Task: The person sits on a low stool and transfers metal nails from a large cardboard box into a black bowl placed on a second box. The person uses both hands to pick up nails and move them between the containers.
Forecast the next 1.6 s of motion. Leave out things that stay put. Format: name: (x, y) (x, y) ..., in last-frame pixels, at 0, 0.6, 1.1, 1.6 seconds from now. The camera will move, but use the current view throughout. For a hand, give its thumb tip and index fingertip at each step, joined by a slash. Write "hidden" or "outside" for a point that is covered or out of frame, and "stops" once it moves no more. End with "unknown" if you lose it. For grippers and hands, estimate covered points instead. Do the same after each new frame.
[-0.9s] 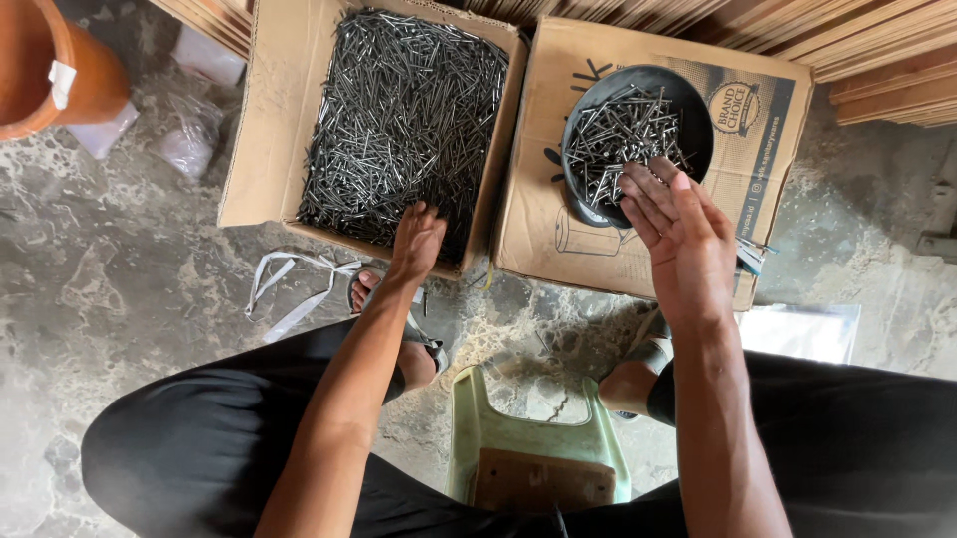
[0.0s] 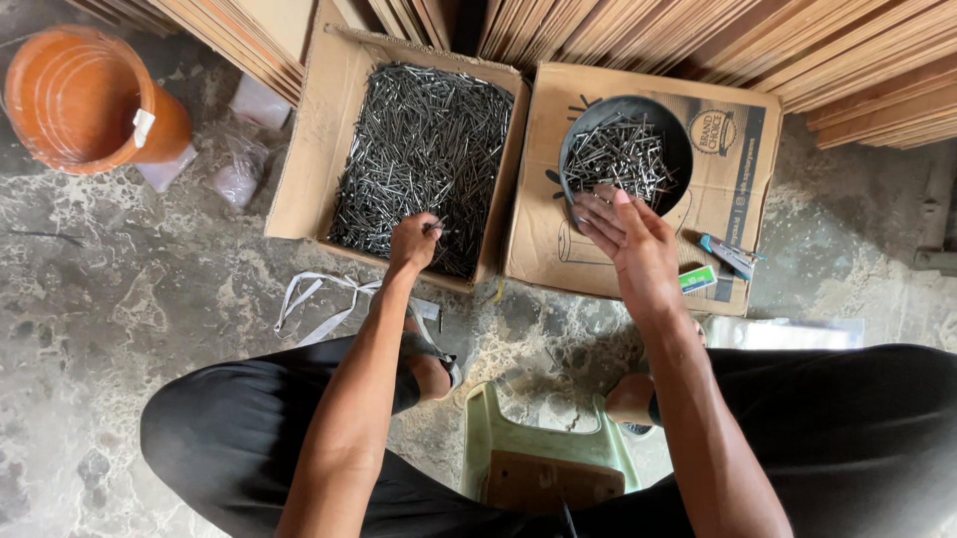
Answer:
small bunch of metal nails: (434, 226) (488, 187) (594, 225) (646, 192)
left hand: (440, 233)/(441, 223) (488, 197)/(492, 184) (579, 251)/(612, 224) (474, 200)/(478, 183)
right hand: (620, 191)/(597, 186) (581, 212)/(569, 206) (622, 212)/(595, 209) (706, 165)/(663, 175)

